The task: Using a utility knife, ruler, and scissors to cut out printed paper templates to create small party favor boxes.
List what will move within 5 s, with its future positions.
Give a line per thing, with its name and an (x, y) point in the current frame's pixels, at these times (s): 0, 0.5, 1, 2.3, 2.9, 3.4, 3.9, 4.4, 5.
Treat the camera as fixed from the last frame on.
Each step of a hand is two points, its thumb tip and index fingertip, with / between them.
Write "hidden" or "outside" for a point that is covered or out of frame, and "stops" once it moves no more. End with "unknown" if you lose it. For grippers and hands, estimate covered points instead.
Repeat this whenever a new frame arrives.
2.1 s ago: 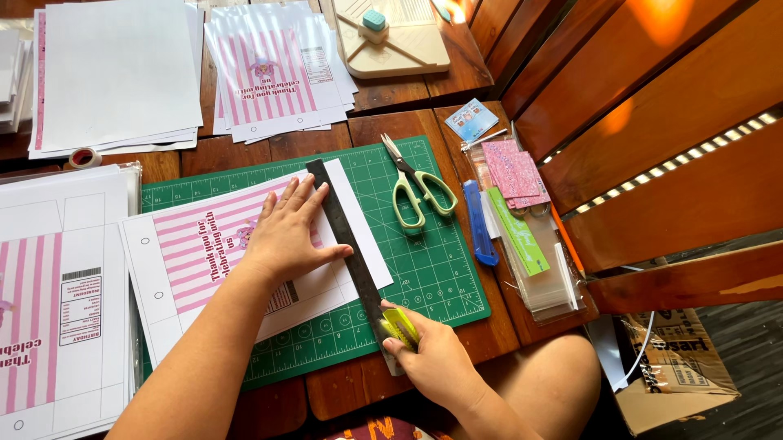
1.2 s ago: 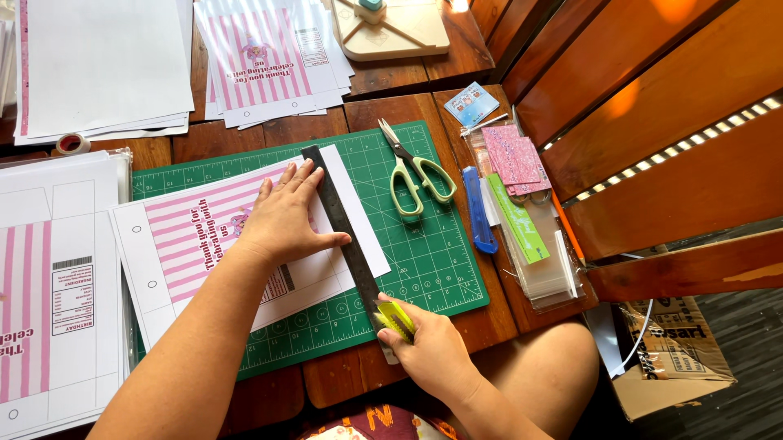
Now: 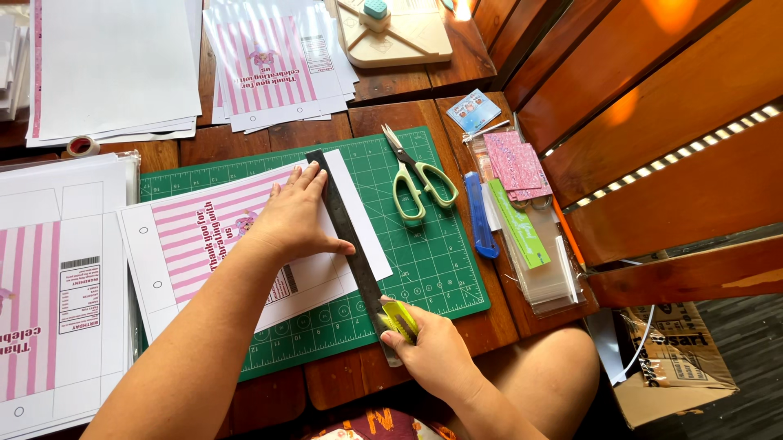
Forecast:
yellow utility knife: (400, 320) (443, 287) (352, 174) (338, 169) (339, 169) (342, 196) (362, 248) (378, 287) (420, 291)
metal ruler: (355, 254) (359, 254) (354, 256) (338, 258) (336, 257) (346, 257) (350, 252) (355, 253) (348, 255)
left hand: (354, 255)/(323, 170) (364, 262)/(326, 167) (365, 264)/(325, 170) (325, 202)/(313, 170) (318, 205)/(315, 173) (344, 237)/(320, 171) (363, 258)/(325, 171) (367, 262)/(329, 168) (350, 243)/(289, 158)
right hand: (387, 335)/(381, 303) (425, 289)/(427, 244) (352, 192)/(349, 161) (344, 186)/(341, 159) (350, 176)/(341, 159) (351, 200)/(343, 183) (381, 261)/(366, 237) (400, 308)/(385, 275) (396, 319)/(423, 313)

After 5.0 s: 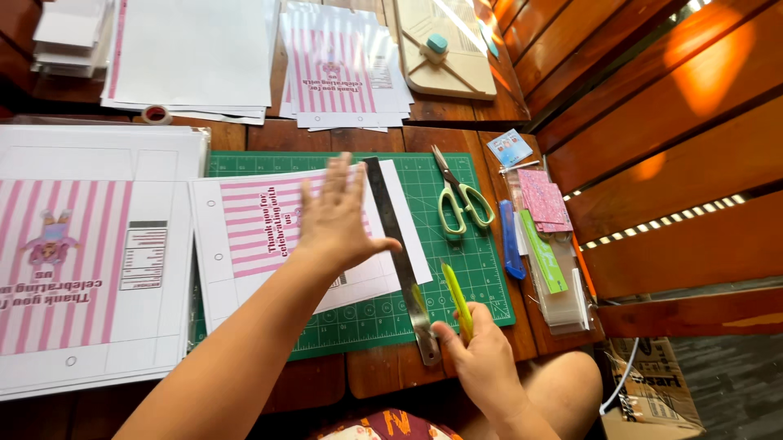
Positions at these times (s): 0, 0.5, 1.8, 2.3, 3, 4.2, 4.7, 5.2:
yellow utility knife: (458, 302) (439, 306) (516, 333) (492, 334) (479, 333) stops
metal ruler: (400, 259) (400, 255) (473, 259) (446, 269) (422, 279) (420, 266) stops
pink striped printed template sheet: (306, 242) (313, 244) (350, 242) (336, 246) (323, 243) stops
left hand: (404, 248)/(359, 163) (272, 261)/(185, 227) (335, 148)/(352, 154) (388, 217)/(357, 179) (395, 255)/(387, 209) (419, 270)/(404, 225) stops
right hand: (435, 325)/(456, 323) (415, 350)/(442, 340) (467, 351)/(487, 343) (449, 361)/(460, 333) (457, 361)/(458, 338) (461, 349)/(461, 337) stops

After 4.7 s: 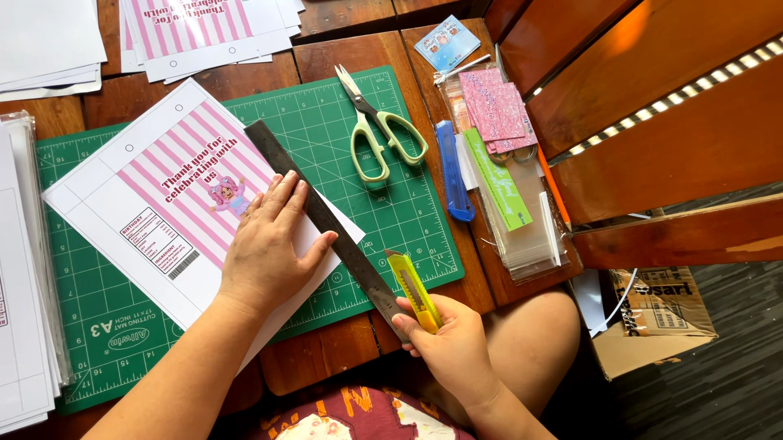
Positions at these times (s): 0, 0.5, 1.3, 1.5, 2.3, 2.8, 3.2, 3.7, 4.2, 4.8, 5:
yellow utility knife: (415, 293) (415, 292) (423, 289) (422, 270) (334, 222) (326, 224) (328, 227) (342, 242) (359, 264) (390, 293) (389, 283)
left hand: (331, 235)/(305, 183) (332, 235)/(304, 184) (333, 235)/(304, 185) (335, 236)/(303, 184) (337, 237)/(303, 184) (336, 237)/(304, 184) (336, 237)/(304, 184) (337, 237)/(303, 185) (342, 232)/(304, 177) (233, 187)/(157, 148) (188, 150)/(105, 116)
right hand: (396, 318)/(397, 306) (396, 318)/(398, 304) (405, 318)/(406, 298) (413, 293)/(419, 250) (348, 246)/(335, 213) (339, 245)/(333, 214) (342, 242)/(330, 214) (360, 261)/(343, 234) (378, 281)/(362, 247) (384, 325)/(404, 320) (375, 333)/(399, 323)

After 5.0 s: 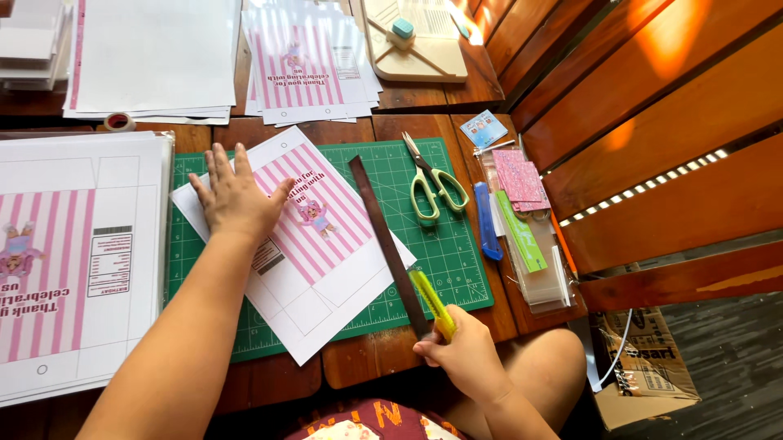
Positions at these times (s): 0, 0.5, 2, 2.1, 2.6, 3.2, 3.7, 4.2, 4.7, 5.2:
yellow utility knife: (433, 304) (500, 297) (420, 296) (422, 296) (427, 295) (425, 306) stops
metal ruler: (389, 253) (446, 242) (368, 249) stops
pink striped printed template sheet: (295, 235) (294, 240) (307, 285) (307, 284) (306, 282) (303, 284) stops
left hand: (293, 177)/(234, 144) (313, 205)/(268, 142) (364, 243)/(331, 175) (365, 243)/(331, 175) (364, 243)/(331, 174) (365, 246)/(331, 176) (369, 259)/(331, 174) stops
right hand: (417, 347)/(440, 338) (469, 330)/(478, 312) (405, 321)/(407, 308) (406, 320)/(408, 308) (409, 320)/(412, 311) (415, 326)/(412, 315) (414, 331)/(411, 326) (413, 332)/(414, 330) (416, 331)/(410, 322) (415, 332)/(410, 325)

